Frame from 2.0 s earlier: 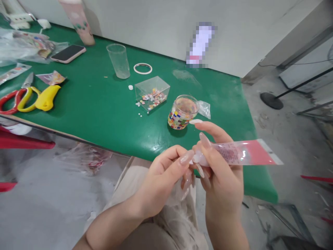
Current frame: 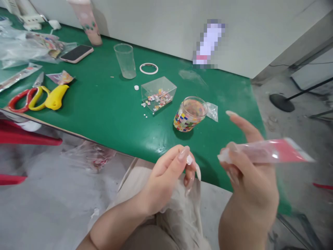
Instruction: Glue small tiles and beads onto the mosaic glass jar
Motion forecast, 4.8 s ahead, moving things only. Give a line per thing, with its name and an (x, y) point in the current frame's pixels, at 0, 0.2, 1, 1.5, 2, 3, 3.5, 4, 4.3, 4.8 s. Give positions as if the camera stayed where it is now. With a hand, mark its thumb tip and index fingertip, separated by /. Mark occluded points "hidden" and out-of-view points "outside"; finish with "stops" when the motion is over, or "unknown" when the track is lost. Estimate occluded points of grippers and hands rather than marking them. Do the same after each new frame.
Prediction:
mosaic glass jar: (189, 115) (189, 115) (193, 112) (194, 113) (190, 116) (181, 127) (180, 129) stops
left hand: (188, 147)/(192, 172) (184, 143)/(186, 168) (186, 119)/(174, 122) (188, 119)/(178, 122) (191, 122)/(175, 122) (186, 113)/(187, 115) (185, 112)/(184, 116) (186, 112)/(184, 116) (178, 103)/(185, 115) (181, 116)/(180, 117)

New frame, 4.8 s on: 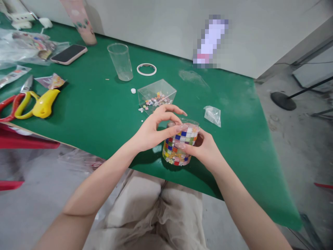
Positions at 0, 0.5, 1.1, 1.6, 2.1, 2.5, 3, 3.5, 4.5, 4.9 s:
mosaic glass jar: (180, 143) (193, 126) (190, 124) stops
left hand: (183, 129)/(181, 130) (129, 100)/(131, 107) (144, 109)/(145, 110) (145, 114)/(142, 108) (146, 116)/(147, 110) (144, 116)/(142, 114) (144, 116)/(143, 112) (143, 115)/(144, 114) (145, 113)/(139, 113) (146, 116)/(144, 112)
right hand: (175, 146)/(178, 129) (182, 139)/(201, 114) (193, 137)/(219, 101) (205, 135)/(226, 97) (210, 131)/(220, 97) (211, 129)/(221, 100) (215, 130)/(222, 101) (201, 132)/(216, 103) (205, 134)/(215, 103) (206, 134)/(215, 104)

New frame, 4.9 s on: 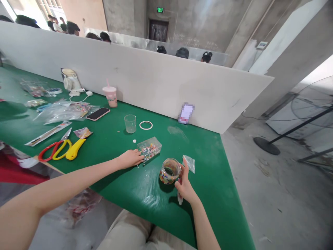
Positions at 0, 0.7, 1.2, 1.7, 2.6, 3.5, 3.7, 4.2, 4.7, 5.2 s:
pink and clear glue tube: (180, 194) (180, 194) (179, 188) (182, 190) (169, 194) (202, 193) (205, 198) (199, 199) (185, 208) (182, 207)
left hand: (142, 162)/(142, 159) (153, 175)/(153, 189) (162, 177)/(156, 191) (166, 181)/(159, 193) (168, 178)/(166, 194) (170, 187)/(161, 195) (175, 203)/(166, 200) (176, 197)/(168, 202) (181, 211)/(170, 209) (178, 210)/(168, 210)
right hand: (175, 181)/(184, 160) (183, 188)/(182, 203) (175, 188)/(185, 197) (178, 186)/(176, 194) (166, 198)/(160, 194) (196, 189)/(190, 185) (201, 193)/(195, 192) (194, 196)/(188, 197) (180, 204)/(177, 214) (175, 205)/(172, 215)

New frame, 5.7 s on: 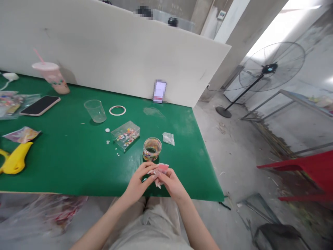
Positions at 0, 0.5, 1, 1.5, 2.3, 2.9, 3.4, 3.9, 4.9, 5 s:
pink and clear glue tube: (161, 173) (162, 173) (167, 173) (191, 167) (180, 162) (184, 163) (191, 170) (190, 195) (195, 179) (193, 179)
small white square tile: hidden hidden hidden (157, 182) (163, 183) (167, 184) (167, 185) (167, 191) stops
left hand: (155, 174)/(159, 167) (157, 172)/(160, 169) (154, 168)/(156, 169) (158, 180)/(159, 192) (167, 182)/(170, 194) (168, 180)/(170, 195) (169, 178)/(172, 196) (167, 182)/(171, 203) (168, 181)/(172, 198) (168, 182)/(172, 198)
right hand: (156, 171)/(150, 175) (158, 172)/(153, 179) (163, 170)/(154, 180) (197, 161)/(174, 160) (177, 162)/(172, 170) (170, 164)/(167, 148) (173, 167)/(172, 152) (172, 183)/(163, 172) (168, 171)/(160, 163) (169, 168)/(160, 161)

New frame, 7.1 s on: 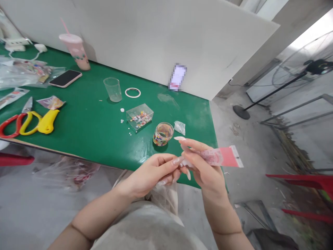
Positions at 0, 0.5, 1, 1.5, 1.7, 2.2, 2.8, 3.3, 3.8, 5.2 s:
pink and clear glue tube: (213, 158) (210, 162) (213, 164) (206, 159) (207, 160) (205, 159) (195, 159) (187, 152) (191, 153) (188, 162)
small white square tile: hidden hidden (174, 156) (172, 158) (170, 156) (168, 155) (161, 151) (159, 151) (156, 150) (156, 158)
left hand: (184, 158)/(185, 174) (182, 155)/(178, 177) (175, 151)/(175, 167) (174, 150)/(172, 169) (170, 149)/(169, 167) (172, 150)/(168, 166) (164, 147)/(160, 162) (160, 145)/(159, 162) (157, 144)/(156, 162) (155, 152)/(157, 170)
right hand: (185, 150)/(181, 142) (181, 152)/(170, 147) (183, 148)/(177, 137) (221, 144)/(179, 151) (224, 143)/(177, 142) (204, 139)/(175, 137) (202, 137)/(169, 155) (193, 137)/(164, 147) (183, 140)/(165, 149) (175, 149)/(175, 174)

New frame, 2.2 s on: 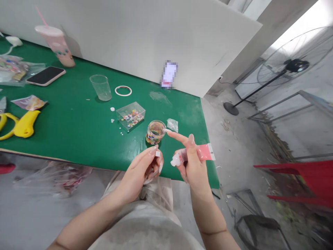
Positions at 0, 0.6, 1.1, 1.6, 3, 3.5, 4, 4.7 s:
pink and clear glue tube: (194, 154) (184, 155) (177, 149) (181, 150) (178, 159) (180, 158) (182, 162) (185, 159)
small white square tile: (158, 153) (151, 149) (148, 149) (145, 148) (145, 157) (148, 154) (153, 156) (157, 157)
left hand: (161, 148)/(158, 164) (153, 145)/(150, 161) (149, 143)/(149, 161) (146, 142)/(146, 160) (144, 150)/(146, 169) (151, 146)/(144, 165) (158, 149)/(151, 168) (160, 149)/(154, 173)
right hand: (192, 135)/(165, 134) (191, 133)/(159, 153) (182, 134)/(154, 145) (173, 137)/(155, 147) (164, 146)/(165, 171) (175, 144)/(169, 174) (164, 151)/(171, 174) (173, 147)/(175, 173)

